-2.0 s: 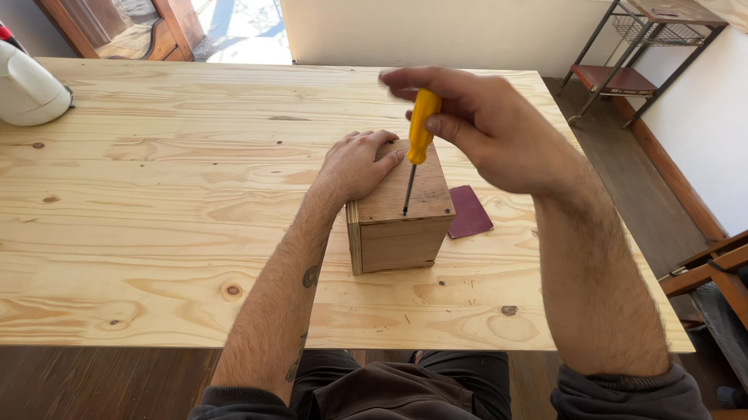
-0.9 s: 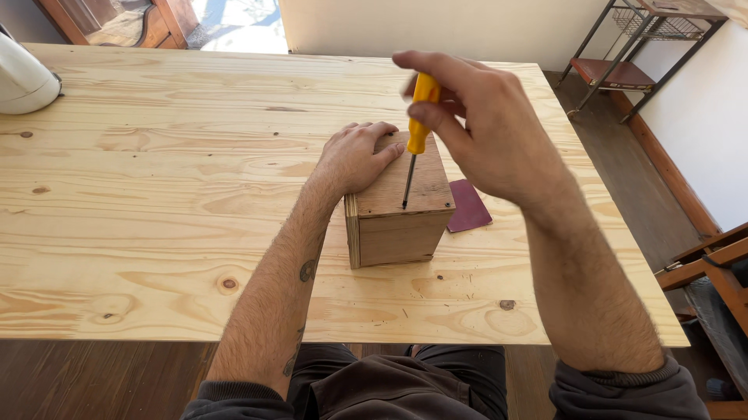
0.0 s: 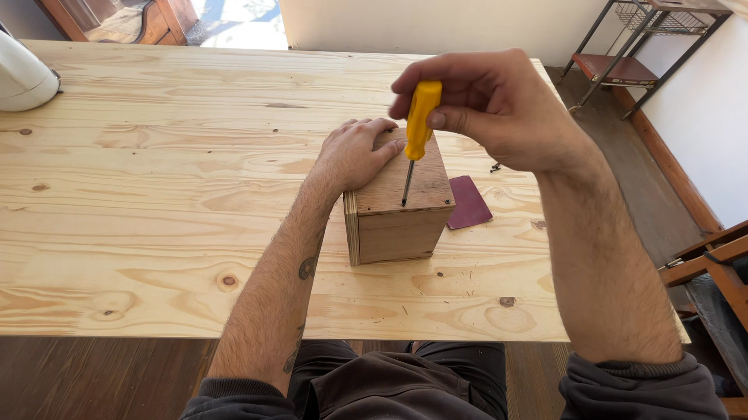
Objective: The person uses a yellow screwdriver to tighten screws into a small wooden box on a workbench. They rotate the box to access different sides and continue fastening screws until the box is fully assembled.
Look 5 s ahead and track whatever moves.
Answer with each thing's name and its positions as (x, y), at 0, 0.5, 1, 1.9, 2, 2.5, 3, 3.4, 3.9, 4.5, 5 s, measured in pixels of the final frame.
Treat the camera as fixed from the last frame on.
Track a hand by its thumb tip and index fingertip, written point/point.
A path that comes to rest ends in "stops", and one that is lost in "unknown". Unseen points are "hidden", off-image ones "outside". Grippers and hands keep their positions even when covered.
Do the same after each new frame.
right hand: (424, 118)/(399, 91) (434, 92)/(394, 66) (392, 124)/(415, 92) (395, 113)/(382, 71) (422, 116)/(383, 70) (397, 116)/(412, 67) (409, 111)/(404, 76) (433, 101)/(387, 61) (394, 109)/(407, 72) (378, 114)/(402, 94) (416, 113)/(379, 86)

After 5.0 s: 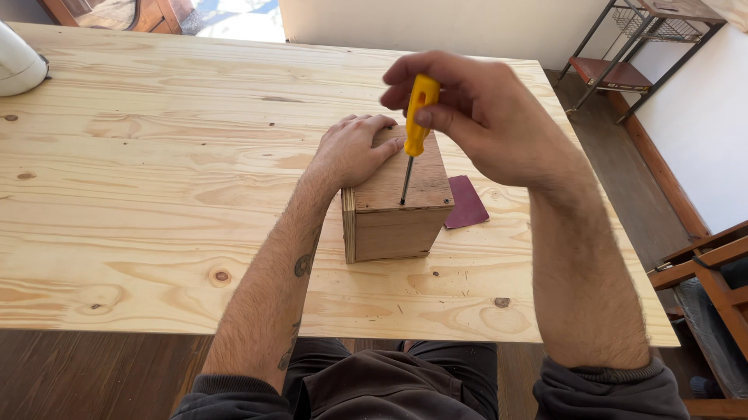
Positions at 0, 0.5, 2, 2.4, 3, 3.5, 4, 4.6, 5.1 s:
yellow-handled screwdriver: (415, 135) (417, 133) (416, 149) (402, 152) (393, 137) (449, 142) (484, 133) (478, 142) (440, 137)
left hand: (402, 138)/(393, 124) (400, 140)/(392, 125) (469, 49)/(439, 122) (428, 57)/(387, 112) (388, 67)/(400, 115) (446, 81)/(451, 135) (522, 94)/(518, 113) (534, 54)/(497, 96) (448, 60)/(461, 101)
right hand: (424, 111)/(389, 82) (416, 102)/(402, 77) (393, 237)/(403, 170) (394, 235)/(402, 158) (507, 154)/(485, 159) (451, 203)/(420, 209) (449, 210)/(437, 222) (409, 249)/(406, 218) (411, 249)/(405, 210)

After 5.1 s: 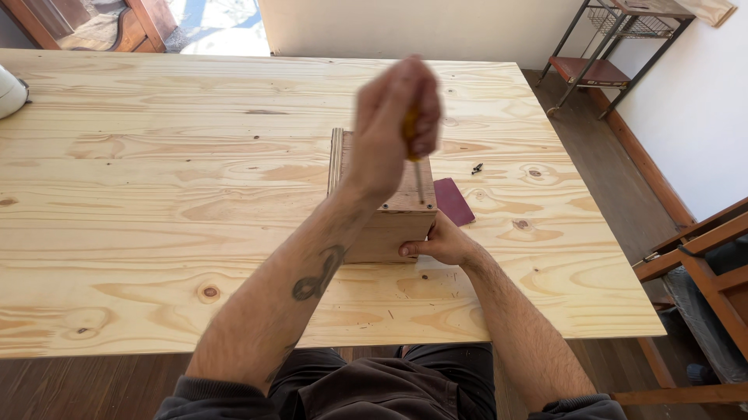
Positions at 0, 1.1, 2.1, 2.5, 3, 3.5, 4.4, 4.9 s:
yellow-handled screwdriver: (413, 140) (404, 121) (412, 151) (268, 144) (239, 169) (251, 174) stops
left hand: (413, 66)/(430, 105) (427, 86)/(432, 101) (440, 90)/(440, 138) (264, 149)/(238, 132) (202, 168)/(206, 168) (213, 168)/(220, 171) stops
right hand: (399, 252)/(392, 214) (400, 253)/(392, 217) (399, 256)/(391, 232) (414, 230)/(393, 226) (457, 176)/(451, 181) (471, 178)/(468, 175) (337, 204)/(332, 196) (343, 213)/(342, 206)

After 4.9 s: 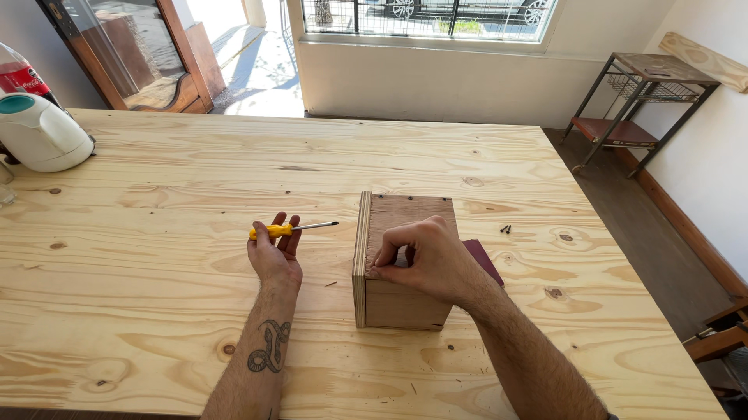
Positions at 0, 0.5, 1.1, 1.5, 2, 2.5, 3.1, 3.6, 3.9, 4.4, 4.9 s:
yellow-handled screwdriver: (286, 230) (257, 216) (335, 198) (366, 190) (366, 189) (369, 188) (376, 188) (384, 194) (383, 192) (366, 188) (388, 185)
left hand: (253, 222)/(262, 226) (214, 214)/(214, 209) (290, 121)/(330, 167) (338, 119)/(373, 170) (339, 116)/(375, 167) (341, 115)/(378, 162) (371, 123)/(395, 148) (381, 129)/(413, 154) (382, 120)/(403, 131) (346, 112)/(374, 129) (405, 167)/(413, 184)
right hand: (380, 275)/(380, 268) (405, 305)/(378, 220) (406, 302)/(375, 218) (404, 303)/(376, 221) (403, 302)/(374, 220) (402, 301)/(373, 219) (402, 303)/(373, 219) (402, 302)/(375, 224) (402, 301)/(375, 221) (403, 301)/(375, 220) (423, 198)/(403, 142)

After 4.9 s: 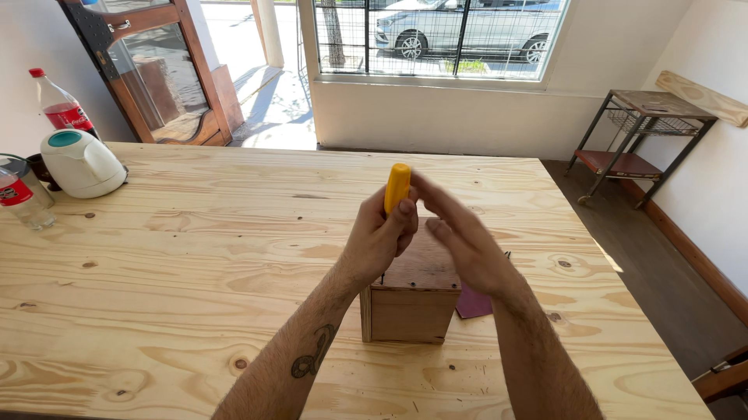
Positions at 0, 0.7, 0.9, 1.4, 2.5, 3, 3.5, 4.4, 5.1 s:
yellow-handled screwdriver: (394, 210) (393, 218) (392, 219) (389, 224) (390, 229) (393, 231) (383, 231) (385, 236) (389, 237)
left hand: (408, 194)/(415, 209) (355, 244)/(327, 211) (343, 240)/(360, 233) (406, 242)/(389, 208) (389, 227)/(416, 220) (399, 308)/(403, 258) (406, 313)/(397, 265) (413, 306)/(396, 266) (413, 304)/(396, 265)
right hand: (424, 221)/(407, 173) (399, 182)/(375, 152) (385, 194)/(376, 148) (376, 192)/(376, 166) (382, 199)/(374, 173) (396, 203)/(370, 176) (387, 205)/(363, 174) (391, 204)/(355, 170) (401, 212)/(365, 179)

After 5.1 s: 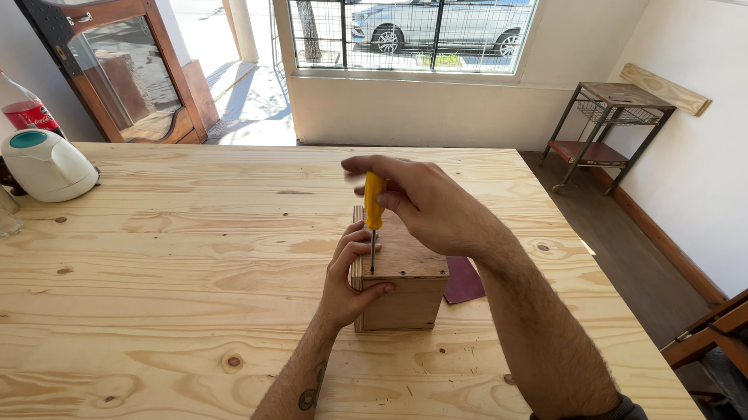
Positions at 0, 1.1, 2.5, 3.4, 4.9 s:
right hand: (383, 193)/(347, 163) (361, 204)/(348, 157) (358, 205)/(355, 173) (372, 198)/(345, 164) (363, 202)/(353, 170)

